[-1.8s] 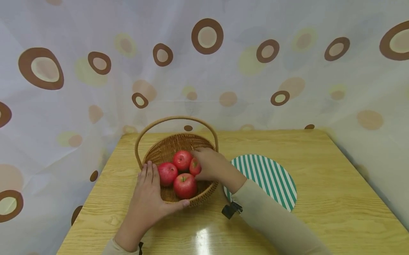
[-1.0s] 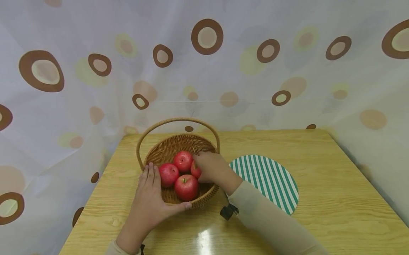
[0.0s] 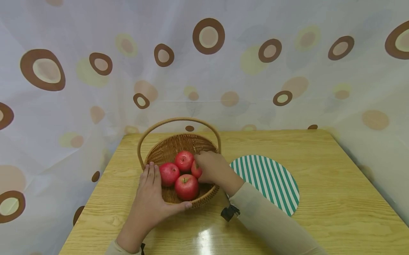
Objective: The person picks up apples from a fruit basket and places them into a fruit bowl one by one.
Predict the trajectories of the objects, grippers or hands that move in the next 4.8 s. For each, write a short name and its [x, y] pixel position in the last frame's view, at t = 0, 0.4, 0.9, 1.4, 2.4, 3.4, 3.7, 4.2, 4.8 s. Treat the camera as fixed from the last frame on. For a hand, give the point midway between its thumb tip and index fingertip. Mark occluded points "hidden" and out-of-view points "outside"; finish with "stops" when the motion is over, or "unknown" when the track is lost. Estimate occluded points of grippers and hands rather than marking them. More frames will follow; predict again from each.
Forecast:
red apple: [198, 169] [198, 168] [196, 168] [196, 165] [205, 163] [226, 159] [233, 159] [246, 160] [256, 165]
right hand: [203, 170] [201, 169] [198, 167] [197, 163] [204, 161] [227, 155] [234, 155] [245, 156] [256, 160]

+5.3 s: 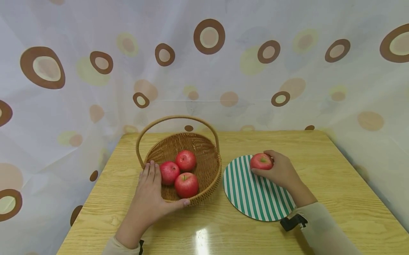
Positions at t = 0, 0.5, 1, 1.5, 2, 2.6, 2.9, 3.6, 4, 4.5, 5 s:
right hand: [261, 159] [264, 160] [266, 159] [268, 160] [267, 160] [255, 160] [250, 161] [232, 161] [219, 162] [206, 166] [199, 170]

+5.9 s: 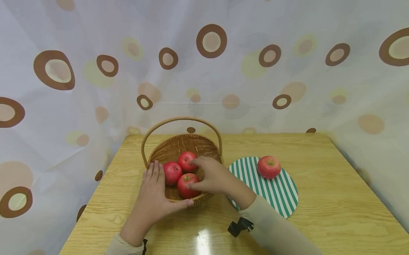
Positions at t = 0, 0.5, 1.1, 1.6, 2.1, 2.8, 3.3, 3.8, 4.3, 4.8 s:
red apple: [189, 186] [189, 186] [189, 186] [189, 186] [187, 186] [187, 186] [186, 187] [186, 187] [186, 182] [190, 174]
right hand: [194, 173] [193, 176] [191, 179] [190, 182] [191, 186] [190, 187] [190, 187] [189, 187] [187, 183] [191, 173]

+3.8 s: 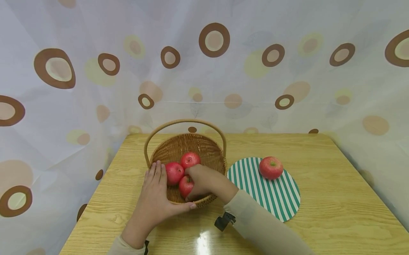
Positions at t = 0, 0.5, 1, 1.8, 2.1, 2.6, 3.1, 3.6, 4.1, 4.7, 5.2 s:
red apple: [188, 187] [187, 182] [192, 174] [208, 160] [214, 160] [218, 161] [223, 160] [229, 160] [238, 161] [242, 164] [244, 166]
right hand: [191, 188] [189, 183] [193, 174] [208, 158] [214, 157] [219, 158] [223, 157] [230, 157] [238, 158] [241, 161] [244, 163]

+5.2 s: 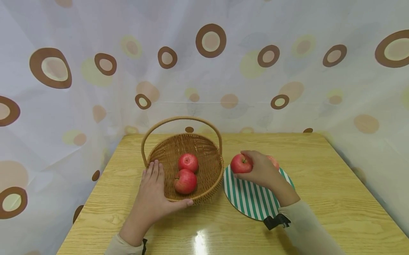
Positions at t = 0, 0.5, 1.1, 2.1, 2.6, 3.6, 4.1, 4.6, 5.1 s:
right hand: [241, 162] [242, 164] [241, 166] [240, 165] [240, 165] [236, 161] [231, 161] [227, 161] [219, 162]

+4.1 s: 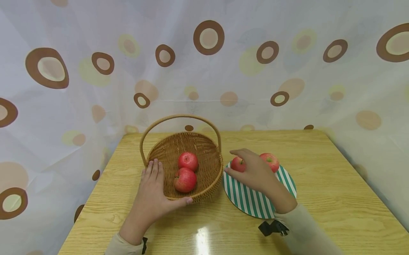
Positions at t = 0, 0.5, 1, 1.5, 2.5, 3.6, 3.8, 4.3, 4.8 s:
right hand: [230, 159] [226, 160] [218, 161] [211, 162] [199, 166] [190, 167] [189, 169] [187, 173] [185, 174]

